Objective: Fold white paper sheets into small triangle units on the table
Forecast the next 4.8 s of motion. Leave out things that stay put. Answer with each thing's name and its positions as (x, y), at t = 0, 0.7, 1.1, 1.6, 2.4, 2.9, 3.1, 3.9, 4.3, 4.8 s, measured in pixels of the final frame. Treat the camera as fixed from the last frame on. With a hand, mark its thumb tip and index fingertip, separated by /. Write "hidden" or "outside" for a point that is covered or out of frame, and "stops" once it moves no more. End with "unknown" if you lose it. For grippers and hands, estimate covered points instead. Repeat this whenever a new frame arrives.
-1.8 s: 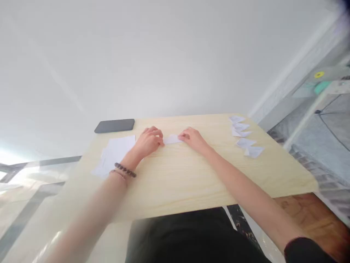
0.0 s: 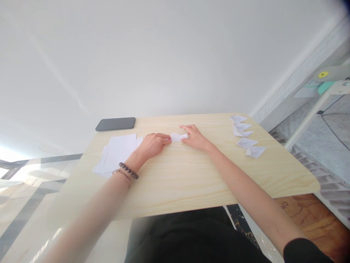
small folded white paper: (176, 138) (176, 138) (175, 139) (174, 137) (174, 139) (185, 133) (177, 135) stops
left hand: (165, 143)/(173, 144) (165, 143)/(173, 144) (170, 142)/(171, 139) (170, 140)/(170, 141) (170, 140)/(170, 142) (165, 137)/(165, 140) (168, 139)/(170, 138) (167, 138)/(168, 140) stops
right hand: (183, 140)/(180, 127) (193, 138)/(184, 125) (186, 137)/(179, 135) (180, 139)/(176, 139) (177, 139)/(177, 140) (188, 132)/(187, 133) (184, 136)/(183, 136) stops

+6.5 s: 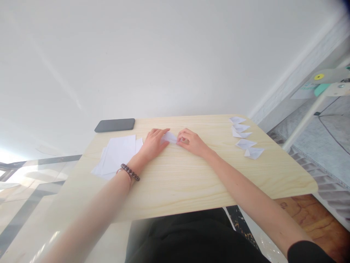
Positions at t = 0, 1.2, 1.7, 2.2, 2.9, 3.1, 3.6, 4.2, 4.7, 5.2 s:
small folded white paper: (172, 138) (170, 137) (172, 139) (174, 134) (172, 136) (171, 135) (170, 136) (171, 137) (166, 145) (163, 148)
left hand: (168, 142)/(170, 131) (170, 138)/(168, 137) (172, 141)/(173, 140) (167, 140)/(173, 136) (171, 141)/(172, 134) (170, 141)/(167, 137) (168, 140)/(167, 138) (171, 139)/(170, 137) (172, 139)/(173, 141) (171, 139)/(171, 143)
right hand: (179, 143)/(178, 144) (179, 139)/(176, 137) (178, 141)/(176, 139) (181, 137)/(178, 139) (179, 138)/(175, 137) (180, 137)/(177, 136) (181, 137)/(177, 136) (180, 137)/(179, 130) (177, 141)/(175, 140) (177, 142)/(173, 142)

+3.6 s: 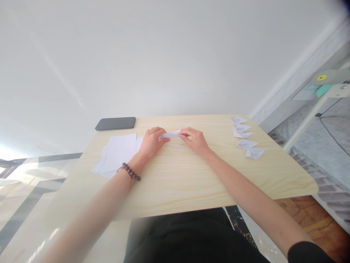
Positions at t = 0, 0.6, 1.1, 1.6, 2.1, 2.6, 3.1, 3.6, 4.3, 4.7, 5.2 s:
small folded white paper: (171, 135) (171, 136) (167, 144) (164, 147) (166, 149) (167, 149) (166, 150) (166, 149) (166, 149) (175, 133) (177, 136)
left hand: (168, 139)/(168, 137) (172, 138)/(171, 137) (173, 138)/(173, 140) (171, 138)/(171, 142) (174, 142)/(173, 145) (174, 143)/(174, 146) (174, 143)/(174, 146) (174, 143)/(173, 146) (174, 143)/(173, 146) (171, 138)/(170, 133) (169, 135)/(166, 134)
right hand: (181, 136)/(178, 135) (181, 136)/(180, 130) (178, 140)/(176, 140) (178, 141)/(174, 142) (178, 144)/(179, 149) (179, 144)/(178, 150) (178, 144)/(179, 150) (178, 144)/(179, 150) (178, 145)/(179, 150) (186, 134)/(185, 137) (182, 137)/(182, 136)

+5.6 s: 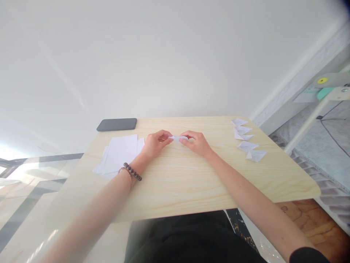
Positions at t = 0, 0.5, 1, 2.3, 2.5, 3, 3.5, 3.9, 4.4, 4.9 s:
left hand: (173, 140)/(172, 137) (173, 140)/(174, 141) (174, 142)/(173, 142) (175, 142)/(173, 143) (174, 142)/(174, 143) (174, 141)/(174, 143) (171, 138)/(169, 141) (173, 139)/(172, 143) (175, 141)/(172, 148) (175, 141)/(172, 151)
right hand: (182, 140)/(180, 140) (180, 141)/(177, 141) (180, 141)/(177, 141) (180, 141)/(177, 141) (181, 141)/(178, 141) (181, 140)/(178, 139) (184, 134)/(180, 134) (184, 135)/(180, 140) (182, 137)/(183, 147) (180, 140)/(184, 151)

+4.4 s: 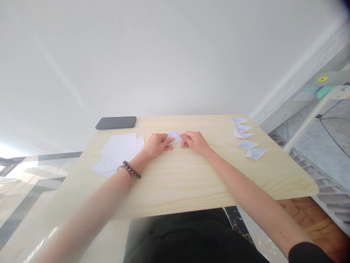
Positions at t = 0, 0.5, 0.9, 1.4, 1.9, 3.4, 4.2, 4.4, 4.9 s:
small folded white paper: (174, 137) (173, 140) (172, 145) (175, 134) (177, 133) (176, 138) (173, 142) stops
left hand: (175, 139)/(171, 147) (174, 139)/(172, 150) (175, 138)/(175, 141) (168, 130)/(174, 141) (174, 139)/(174, 131) (174, 140)/(174, 127) (171, 131)/(177, 138) (173, 133)/(176, 137) (172, 132)/(175, 135)
right hand: (182, 135)/(183, 145) (180, 139)/(184, 149) (180, 141)/(185, 150) (185, 132)/(188, 143) (185, 133)/(187, 141) (183, 137)/(184, 142) (176, 140)/(179, 145) (178, 139)/(181, 144) (181, 139)/(180, 144)

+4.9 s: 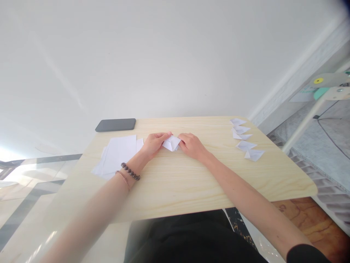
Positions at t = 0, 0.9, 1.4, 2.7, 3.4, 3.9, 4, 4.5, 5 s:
left hand: (171, 133)/(174, 137) (172, 135)/(174, 137) (173, 135)/(173, 139) (177, 143)/(176, 142) (173, 137)/(175, 139) (176, 142)/(176, 142) (177, 144)/(175, 145) (172, 136)/(176, 142) (176, 147)/(175, 142)

